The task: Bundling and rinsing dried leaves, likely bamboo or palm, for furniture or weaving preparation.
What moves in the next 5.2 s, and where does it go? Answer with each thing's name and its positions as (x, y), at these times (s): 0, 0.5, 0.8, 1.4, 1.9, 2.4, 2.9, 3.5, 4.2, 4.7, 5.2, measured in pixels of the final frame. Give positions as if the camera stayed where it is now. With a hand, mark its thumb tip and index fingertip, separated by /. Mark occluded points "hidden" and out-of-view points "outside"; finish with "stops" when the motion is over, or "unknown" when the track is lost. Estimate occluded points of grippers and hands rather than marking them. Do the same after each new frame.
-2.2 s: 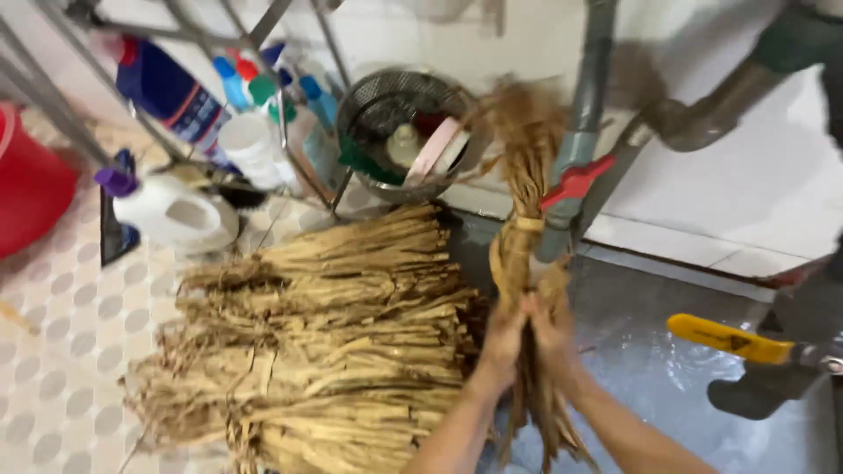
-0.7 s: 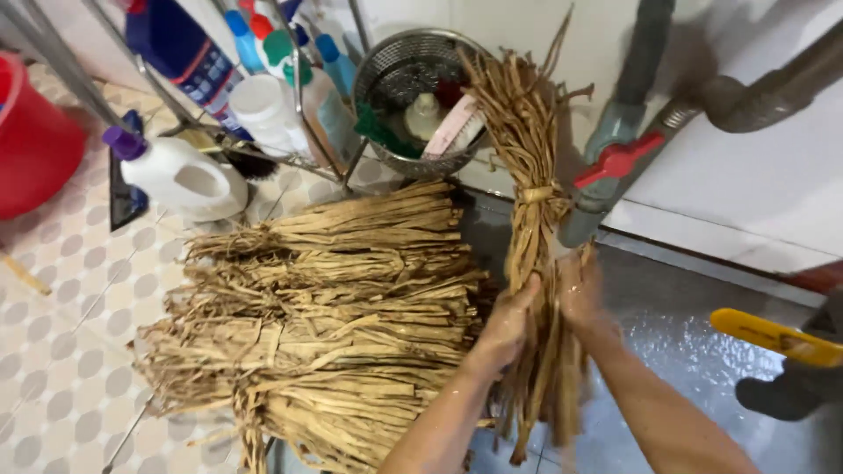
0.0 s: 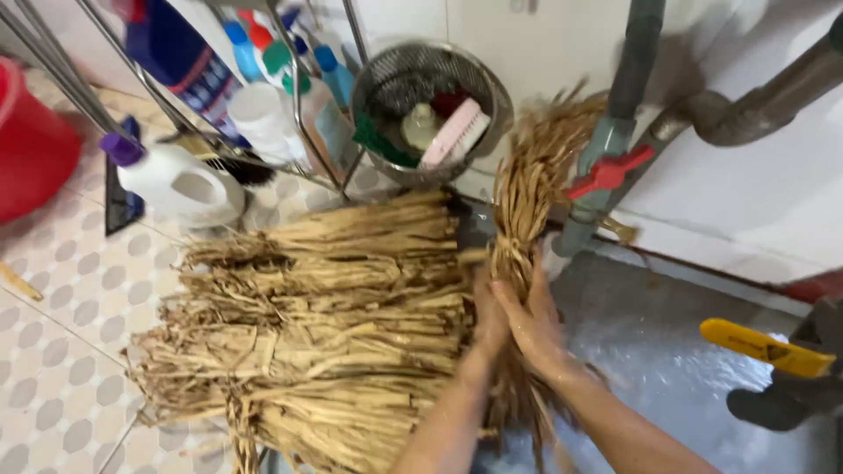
tied bundle of dried leaves: (523, 270) (532, 284) (534, 300) (551, 329) (542, 310) (513, 253) (522, 235) (600, 245) outside outside hidden
left hand: (514, 278)/(524, 252) (521, 277)/(513, 262) (504, 248)/(526, 250) (521, 282)/(539, 278) (487, 230)/(507, 232) (527, 282)/(515, 258) (537, 285)/(523, 248) (454, 365)/(420, 316) (428, 404)/(421, 342) (432, 386)/(420, 333) (330, 311)/(321, 314)
right hand: (497, 286)/(534, 246) (526, 269)/(539, 243) (569, 289)/(567, 281) (520, 245)/(521, 215) (544, 283)/(541, 261) (573, 264)/(576, 254) (523, 259)/(534, 253) (582, 250)/(595, 233) outside unknown

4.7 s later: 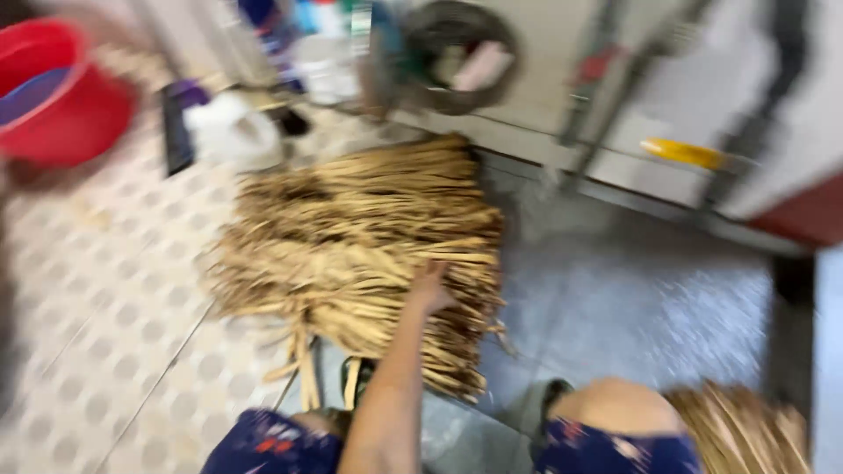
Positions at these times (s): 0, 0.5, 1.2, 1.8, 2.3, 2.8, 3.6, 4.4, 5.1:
bundle of dried leaves: (353, 274) (353, 274) (350, 292) (490, 216) (544, 235) (549, 236) (566, 245) (553, 200) (521, 201)
thin curled leaf tie strip: hidden hidden hidden hidden hidden hidden (564, 230) (556, 201) (517, 180)
left hand: (456, 301)/(445, 259) (372, 226)/(361, 234) (306, 248)/(275, 270) (483, 187)/(461, 180) (532, 185)/(518, 195) (533, 199)/(542, 204) (535, 192)/(545, 193) (550, 229)/(548, 212) (533, 212)/(528, 196)

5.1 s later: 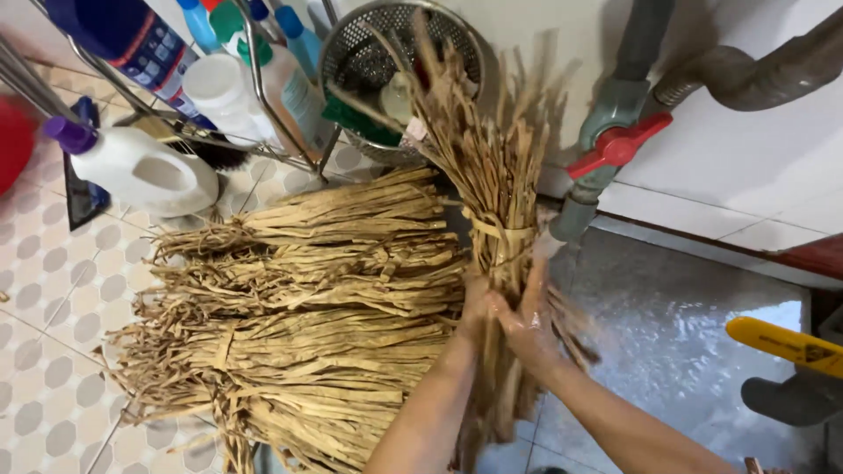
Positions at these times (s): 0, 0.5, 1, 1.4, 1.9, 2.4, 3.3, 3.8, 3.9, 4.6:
bundle of dried leaves: (507, 257) (524, 244) (505, 258) (490, 315) (534, 327) (561, 351) (550, 321) (504, 318) (474, 320) (524, 319)
thin curled leaf tie strip: (501, 229) (522, 219) (502, 258) (527, 307) (555, 364) (581, 415) (613, 440) (597, 442) (593, 443) (565, 447)
left hand: (522, 272)/(515, 245) (528, 307)/(499, 244) (514, 310)/(509, 288) (540, 363)/(519, 338) (507, 372)/(508, 330) (512, 377)/(514, 363) (477, 298)/(542, 284) (489, 285)/(531, 268) (493, 285)/(528, 268) (495, 286)/(516, 267)
right hand: (498, 286)/(538, 247) (551, 249)/(556, 220) (513, 299)/(520, 255) (489, 338)/(492, 280) (556, 381)/(529, 344) (569, 406)/(603, 351) outside/(626, 421) (520, 259)/(508, 234) (449, 301)/(476, 238) (439, 305)/(456, 237)

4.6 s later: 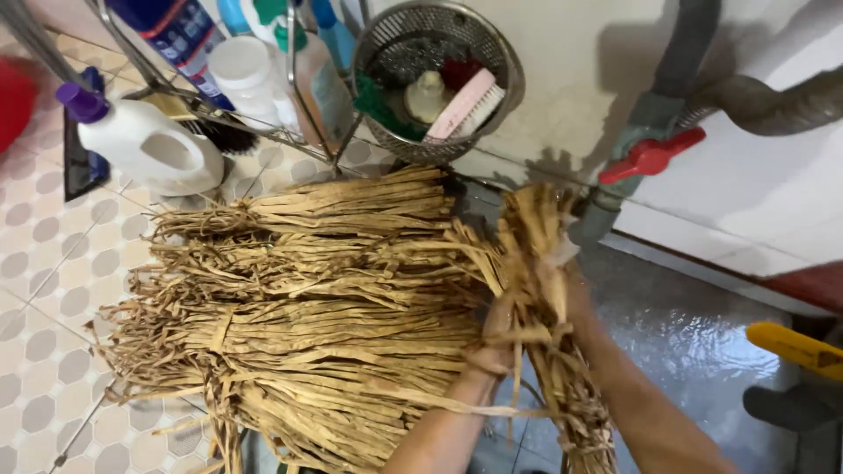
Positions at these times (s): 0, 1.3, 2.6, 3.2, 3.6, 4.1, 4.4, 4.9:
bundle of dried leaves: (547, 316) (540, 317) (527, 286) (559, 302) (590, 324) (510, 286) (533, 317) (557, 307)
thin curled leaf tie strip: (584, 441) (584, 405) (562, 345) (580, 310) hidden hidden hidden hidden
left hand: (515, 283)/(533, 267) (484, 291)/(511, 281) (477, 262)/(506, 257) (489, 320)/(471, 303) (547, 421)/(536, 322) (540, 320)/(541, 270) (574, 360)/(564, 294) (565, 373)/(568, 324)
right hand: (471, 295)/(493, 230) (579, 312)/(556, 298) (579, 278)/(563, 260) (596, 328)/(576, 321) (618, 336)/(585, 339) (576, 282)/(565, 336) (573, 402)/(617, 289) (543, 375)/(540, 354)

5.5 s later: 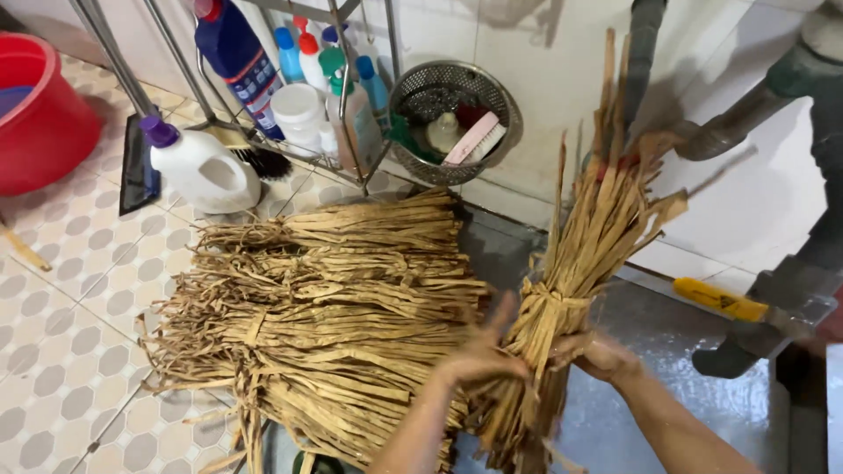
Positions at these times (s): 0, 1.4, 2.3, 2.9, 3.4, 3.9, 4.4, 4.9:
bundle of dried leaves: (560, 296) (519, 318) (519, 303) (496, 317) (512, 314) (497, 321) (486, 329) (477, 316)
thin curled leaf tie strip: (553, 296) (499, 278) (500, 265) (490, 261) (518, 263) (499, 264) (605, 270) (617, 448)
left hand: (530, 372)/(507, 291) (548, 374)/(536, 343) (528, 350)/(495, 327) (511, 355)/(497, 347) (519, 359)/(504, 345) (512, 366)/(500, 361) (505, 372)/(492, 349) (518, 370)/(507, 350)
right hand: (564, 344)/(540, 339) (521, 325)/(519, 306) (531, 281)/(538, 269) (554, 269)/(562, 271) (559, 258)/(558, 259) (550, 270)/(551, 265) (639, 296)/(644, 287) (544, 358)/(543, 321)

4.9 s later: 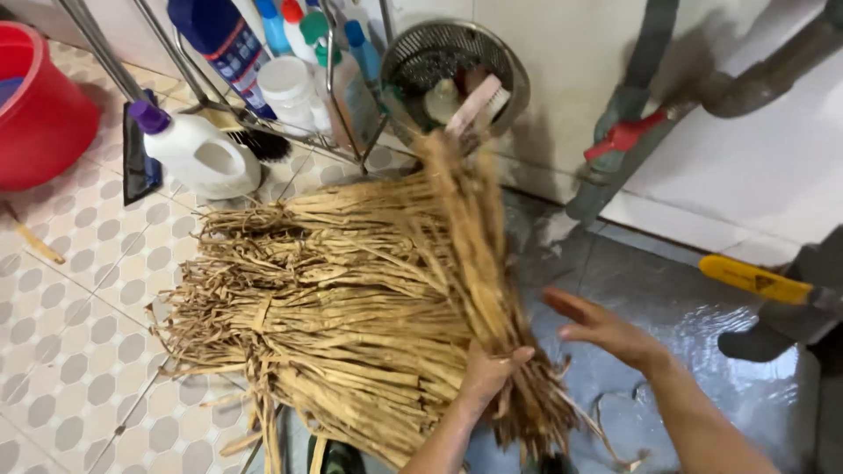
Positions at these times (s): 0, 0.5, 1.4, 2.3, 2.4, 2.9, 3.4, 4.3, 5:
bundle of dried leaves: (487, 296) (584, 294) (584, 316) (453, 261) (418, 267) (322, 259) (318, 217) (373, 352) (390, 354)
single dried leaf strip: hidden hidden (555, 434) (555, 434) (555, 434) (570, 390) (570, 360) (427, 266) (433, 278)
left hand: (532, 351)/(520, 330) (587, 372)/(576, 287) (583, 357)/(567, 303) (495, 289)/(464, 262) (464, 279)/(435, 256) (368, 257)/(366, 248) (369, 203)/(367, 186) (336, 345)/(349, 337) (383, 287)/(381, 285)
right hand: (560, 336)/(559, 297) (580, 360)/(588, 306) (568, 337)/(566, 308) (527, 344)/(525, 279) (567, 335)/(552, 294) (537, 432)/(553, 413) (568, 387)/(563, 382) (428, 351)/(413, 352) (480, 342)/(456, 343)

